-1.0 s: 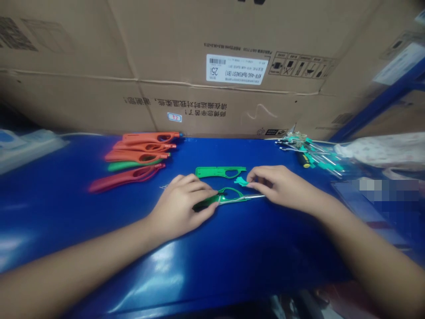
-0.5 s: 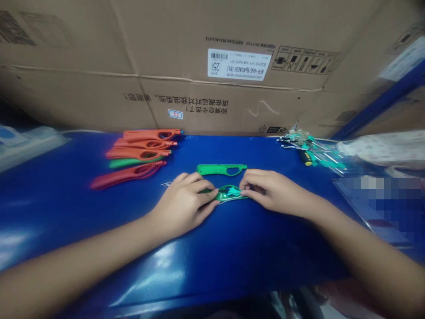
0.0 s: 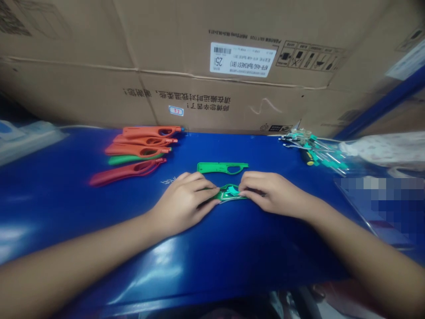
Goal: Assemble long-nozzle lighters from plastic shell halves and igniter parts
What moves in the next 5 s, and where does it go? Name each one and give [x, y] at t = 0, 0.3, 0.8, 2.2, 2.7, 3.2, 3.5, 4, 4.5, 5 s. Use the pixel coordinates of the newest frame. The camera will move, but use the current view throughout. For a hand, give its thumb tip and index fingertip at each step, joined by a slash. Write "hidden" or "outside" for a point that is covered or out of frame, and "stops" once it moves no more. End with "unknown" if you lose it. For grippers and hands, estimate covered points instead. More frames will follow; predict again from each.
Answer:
green lighter shell half with metal nozzle: [224, 194] [225, 195] [224, 195] [217, 196] [216, 197] [219, 197] [222, 196] stops
right hand: [242, 192]/[242, 196] [241, 193]/[242, 198] [239, 195]/[241, 201] [241, 195]/[240, 200] [242, 195]/[239, 200] [246, 200]/[240, 203] [240, 198]/[238, 197] [235, 212]/[231, 196] [231, 214]/[232, 199] [235, 203]/[230, 200]

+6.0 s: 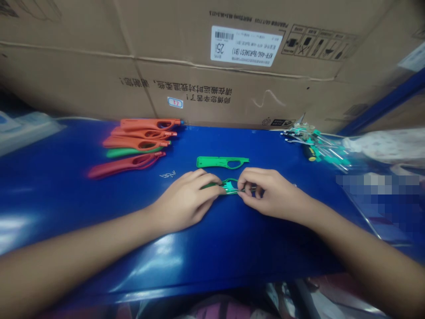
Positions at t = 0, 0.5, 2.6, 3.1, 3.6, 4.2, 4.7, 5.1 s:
green lighter shell half with metal nozzle: [224, 189] [224, 189] [234, 188] [235, 188] [232, 190] [215, 189] [217, 193] [220, 195]
clear lighter fuel tank: hidden hidden hidden [308, 126] [229, 159] [197, 173] [201, 185] [203, 191]
left hand: [216, 195]/[227, 194] [217, 196]/[226, 193] [217, 196]/[226, 190] [217, 196]/[227, 190] [226, 179]/[229, 164] [207, 179]/[207, 183] [209, 188]/[214, 181] [210, 196]/[219, 186]
right hand: [244, 193]/[242, 195] [247, 192]/[245, 196] [309, 131]/[308, 128] [307, 133]/[308, 126] [253, 152]/[258, 147] [232, 201]/[227, 193] [231, 195]/[230, 197] [231, 194]/[230, 196]

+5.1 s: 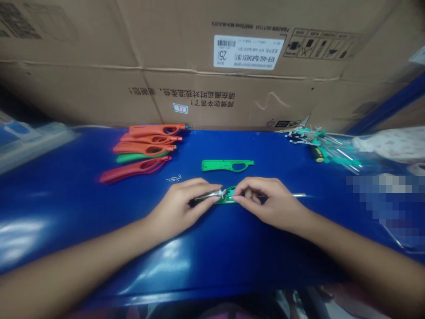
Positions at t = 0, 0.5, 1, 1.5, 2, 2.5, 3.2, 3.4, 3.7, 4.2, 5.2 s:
left hand: [216, 200]/[224, 189] [218, 200]/[222, 192] [218, 202]/[223, 194] [218, 203]/[224, 193] [218, 203]/[224, 193] [219, 204]/[225, 195] [220, 207]/[226, 198] [221, 206]/[225, 198] [221, 208]/[226, 198] [218, 206]/[223, 198] [218, 207]/[227, 197]

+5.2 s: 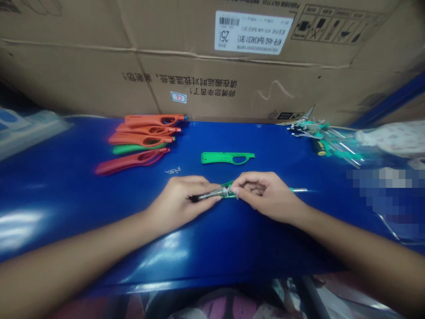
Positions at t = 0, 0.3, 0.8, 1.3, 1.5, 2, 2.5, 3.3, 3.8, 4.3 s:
left hand: [218, 199]/[227, 190] [218, 200]/[227, 191] [219, 201]/[228, 191] [220, 198]/[226, 190] [220, 198]/[225, 188] [220, 199]/[228, 189] [221, 198]/[226, 189] [220, 198]/[228, 189] [219, 196]/[226, 187] [214, 201]/[218, 189]
right hand: [231, 191]/[231, 195] [231, 190]/[231, 195] [231, 191]/[232, 197] [230, 192]/[228, 193] [231, 191]/[232, 194] [231, 190]/[232, 195] [231, 189]/[232, 194] [230, 188]/[232, 195] [236, 190]/[233, 181] [236, 199]/[225, 189]

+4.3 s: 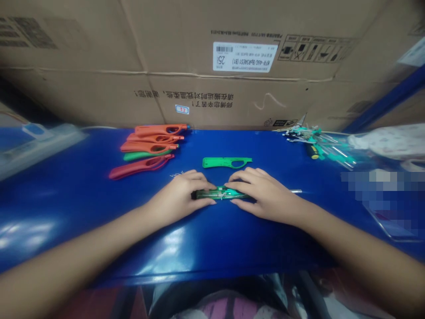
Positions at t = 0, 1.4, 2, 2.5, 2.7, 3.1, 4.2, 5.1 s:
left hand: [214, 201]/[218, 191] [211, 195]/[214, 197] [209, 195]/[208, 196] [209, 194]/[209, 196] [210, 195]/[210, 197] [209, 195]/[209, 197] [215, 201]/[222, 195] [215, 201]/[232, 198]
right hand: [235, 199]/[225, 190] [237, 215]/[220, 194] [236, 214]/[220, 191] [236, 213]/[221, 193] [235, 214]/[221, 193] [235, 214]/[222, 194] [240, 196]/[231, 191] [237, 197]/[232, 197]

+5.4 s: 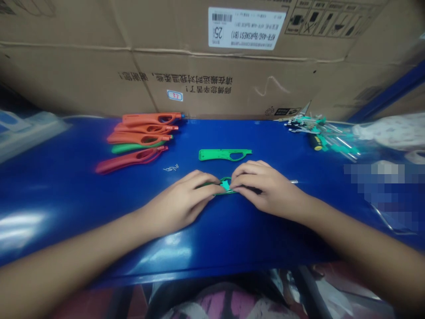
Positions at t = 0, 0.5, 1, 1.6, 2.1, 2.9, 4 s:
right hand: [235, 188]/[231, 192] [235, 191]/[229, 193] [235, 191]/[232, 194] [241, 190]/[237, 190] [242, 187]/[241, 190] [241, 190]/[241, 194] [236, 195]/[232, 196]

